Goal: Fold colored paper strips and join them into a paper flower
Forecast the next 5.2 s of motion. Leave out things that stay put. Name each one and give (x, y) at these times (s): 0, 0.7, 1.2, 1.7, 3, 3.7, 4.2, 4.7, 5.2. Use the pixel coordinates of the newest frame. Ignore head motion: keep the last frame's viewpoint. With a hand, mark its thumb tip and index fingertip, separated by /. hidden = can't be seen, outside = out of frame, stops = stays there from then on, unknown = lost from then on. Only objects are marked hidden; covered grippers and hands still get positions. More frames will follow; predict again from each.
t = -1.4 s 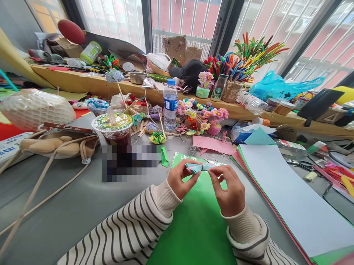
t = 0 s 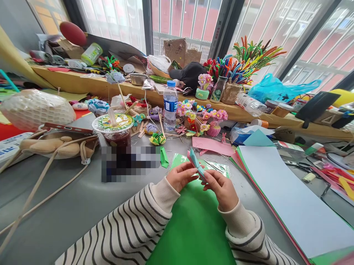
bundle of folded blue and pink paper strips: (197, 166) (197, 164) (196, 163) (196, 164) (204, 183) (205, 183) (204, 179) (197, 170) (202, 173)
left hand: (197, 170)/(199, 164) (197, 170)/(200, 165) (197, 168)/(201, 165) (198, 170)/(200, 166) (210, 187)/(209, 191) (210, 192)/(211, 190) (208, 186)/(208, 184) (203, 175)/(200, 173) (204, 176)/(204, 175)
right hand: (205, 174)/(201, 174) (199, 178)/(196, 176) (198, 177)/(195, 174) (197, 178)/(195, 175) (204, 174)/(206, 180) (206, 171)/(208, 179) (208, 170)/(206, 175) (209, 174)/(206, 168) (209, 174)/(206, 177)

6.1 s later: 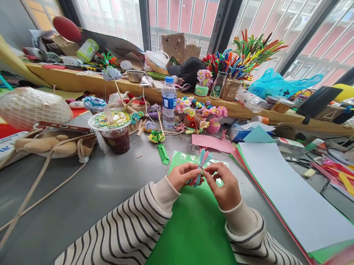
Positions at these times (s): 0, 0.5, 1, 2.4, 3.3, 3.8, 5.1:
right hand: (207, 173)/(205, 174) (208, 171)/(206, 174) (207, 170)/(206, 175) (205, 173)/(201, 172) (204, 177)/(197, 173) (207, 175)/(202, 171) (207, 172)/(202, 168)

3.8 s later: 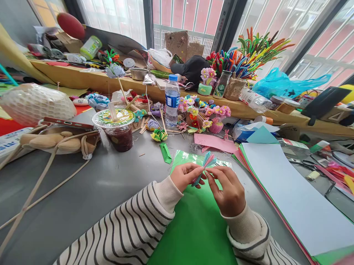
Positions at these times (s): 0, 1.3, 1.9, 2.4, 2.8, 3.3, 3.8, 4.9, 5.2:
bundle of folded blue and pink paper strips: (203, 169) (204, 164) (203, 165) (204, 164) (204, 164) (207, 166) (211, 169) (208, 168) (208, 168)
left hand: (206, 169)/(204, 171) (206, 172)/(204, 165) (204, 172)/(203, 167) (205, 174)/(204, 163) (204, 173)/(204, 163) (207, 173)/(208, 161) (207, 173)/(212, 168) (205, 173)/(209, 166) (206, 171)/(209, 167)

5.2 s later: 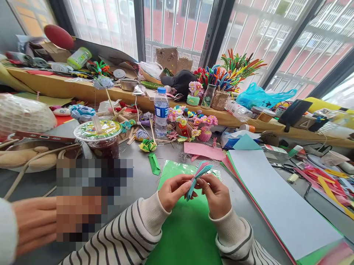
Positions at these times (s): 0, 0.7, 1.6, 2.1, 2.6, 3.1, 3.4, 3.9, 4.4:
bundle of folded blue and pink paper strips: (196, 179) (190, 175) (193, 185) (189, 185) (189, 184) (190, 182) (191, 179) stops
left hand: (193, 182)/(197, 178) (192, 182)/(188, 179) (192, 178)/(196, 186) (194, 182)/(188, 184) (189, 178)/(188, 182) (192, 181)/(187, 180) (192, 182)/(188, 180) (190, 176)/(189, 173) (193, 183)/(193, 179)
right hand: (199, 181)/(196, 184) (194, 183)/(192, 183) (199, 178)/(199, 184) (196, 184)/(198, 183) (196, 188)/(193, 188) (198, 187)/(191, 182) (199, 185)/(193, 181) stops

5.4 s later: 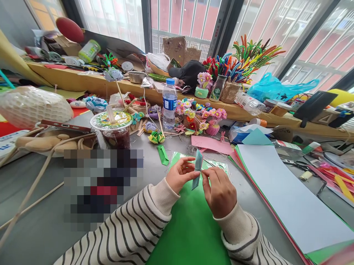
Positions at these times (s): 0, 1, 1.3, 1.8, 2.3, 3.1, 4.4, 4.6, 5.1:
bundle of folded blue and pink paper strips: (197, 170) (199, 170) (202, 169) (202, 174) (199, 171) (203, 176) (197, 171) stops
left hand: (201, 174)/(195, 161) (201, 173)/(196, 159) (200, 172)/(201, 167) (199, 169)/(202, 169) (201, 174)/(192, 161) (198, 172)/(204, 171) (197, 171)/(196, 166) stops
right hand: (206, 174)/(202, 174) (207, 174)/(204, 175) (207, 174)/(205, 178) (209, 174)/(204, 174) (206, 173)/(203, 174) (208, 174)/(205, 173) (207, 176)/(204, 172) (208, 175)/(204, 171) (208, 180)/(200, 167)

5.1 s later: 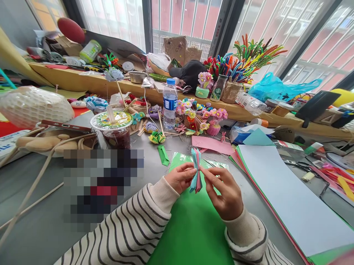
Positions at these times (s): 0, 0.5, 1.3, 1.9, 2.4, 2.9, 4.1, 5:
bundle of folded blue and pink paper strips: (197, 170) (198, 168) (200, 172) (200, 173) (200, 174) (200, 174) (195, 173) (201, 186)
left hand: (198, 171)/(196, 167) (198, 168)/(197, 165) (201, 172)/(201, 169) (201, 173)/(201, 169) (200, 174)/(200, 169) (201, 174)/(201, 170) (197, 169)/(195, 170) (202, 183)/(199, 174)
right hand: (209, 180)/(201, 167) (207, 176)/(202, 166) (206, 176)/(205, 174) (206, 176)/(206, 174) (205, 173)/(206, 175) (205, 175)/(206, 176) (211, 174)/(199, 172) (207, 175)/(200, 172)

